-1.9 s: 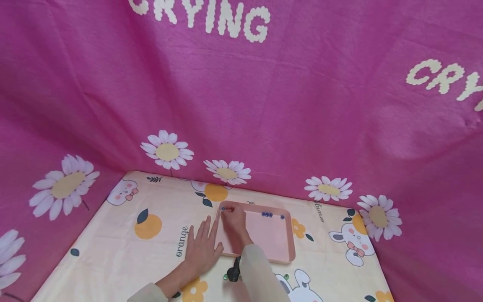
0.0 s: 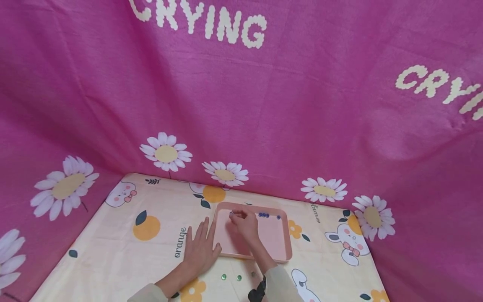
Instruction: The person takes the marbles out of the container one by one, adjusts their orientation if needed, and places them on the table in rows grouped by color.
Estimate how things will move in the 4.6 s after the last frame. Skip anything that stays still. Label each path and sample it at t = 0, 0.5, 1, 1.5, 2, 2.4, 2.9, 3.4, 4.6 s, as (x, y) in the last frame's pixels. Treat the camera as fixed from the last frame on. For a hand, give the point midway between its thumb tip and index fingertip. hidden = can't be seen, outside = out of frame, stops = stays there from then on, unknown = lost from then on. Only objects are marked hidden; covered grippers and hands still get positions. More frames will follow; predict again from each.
blue glass marble: (231, 214) (232, 238) (227, 270) (223, 287) (222, 290) stops
right hand: (234, 211) (236, 235) (231, 267) (225, 284) (224, 287) (223, 287) (223, 288) (223, 288) (261, 222)

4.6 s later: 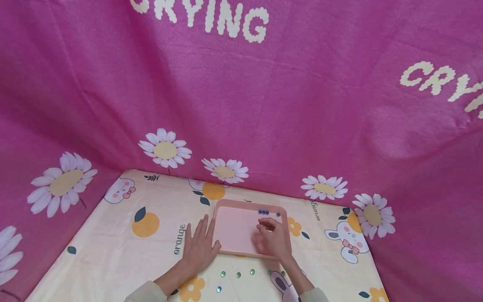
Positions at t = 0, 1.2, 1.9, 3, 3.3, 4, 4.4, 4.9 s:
blue glass marble: (267, 213) (267, 213) (268, 213) (268, 214) (268, 216) (262, 224) (257, 238) (245, 263)
right hand: (261, 219) (270, 212) (270, 209) (271, 211) (272, 212) (263, 220) (259, 234) (247, 260)

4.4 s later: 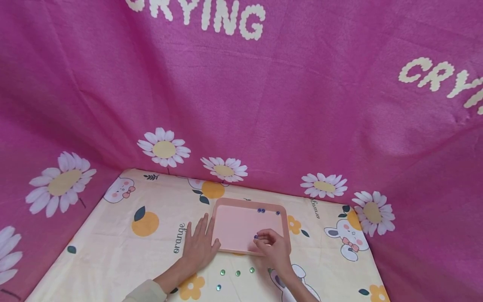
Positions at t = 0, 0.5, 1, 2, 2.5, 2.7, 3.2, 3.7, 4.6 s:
blue glass marble: (256, 237) (244, 262) (236, 277) (233, 284) stops
right hand: (258, 233) (246, 258) (238, 275) (235, 282) (234, 281) (234, 281) (234, 281) (234, 281) (235, 270)

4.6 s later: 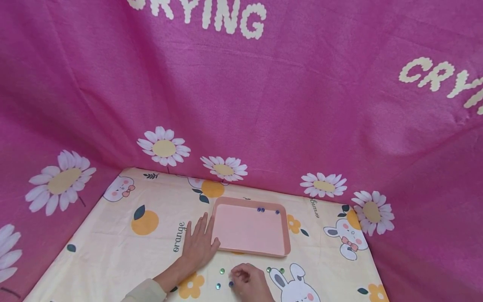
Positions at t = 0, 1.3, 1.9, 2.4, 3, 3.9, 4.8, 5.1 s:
blue glass marble: (263, 210) (263, 210) (263, 210) (263, 210) (264, 211) (266, 221) (252, 274) (249, 282)
right hand: (235, 270) (269, 210) (267, 208) (267, 209) (267, 210) (268, 219) (253, 269) (250, 278)

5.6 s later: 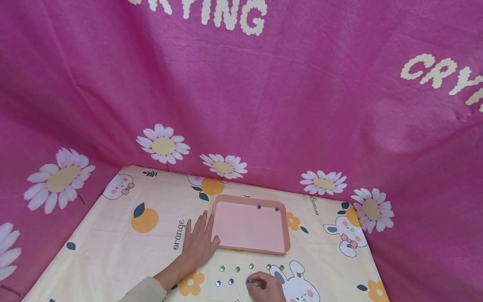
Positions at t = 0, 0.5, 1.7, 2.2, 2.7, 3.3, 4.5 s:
right hand: (250, 277) (250, 279) (252, 271) (264, 233) (267, 212) (265, 209) (264, 207)

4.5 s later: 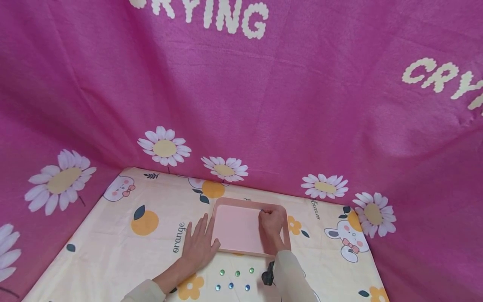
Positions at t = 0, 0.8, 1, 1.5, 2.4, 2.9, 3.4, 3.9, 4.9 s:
blue glass marble: (261, 211) (264, 217) (265, 219) (271, 231) (266, 267) (263, 282) (263, 288) (261, 290) (260, 292)
right hand: (265, 210) (268, 212) (267, 216) (273, 228) (268, 263) (264, 279) (262, 284) stops

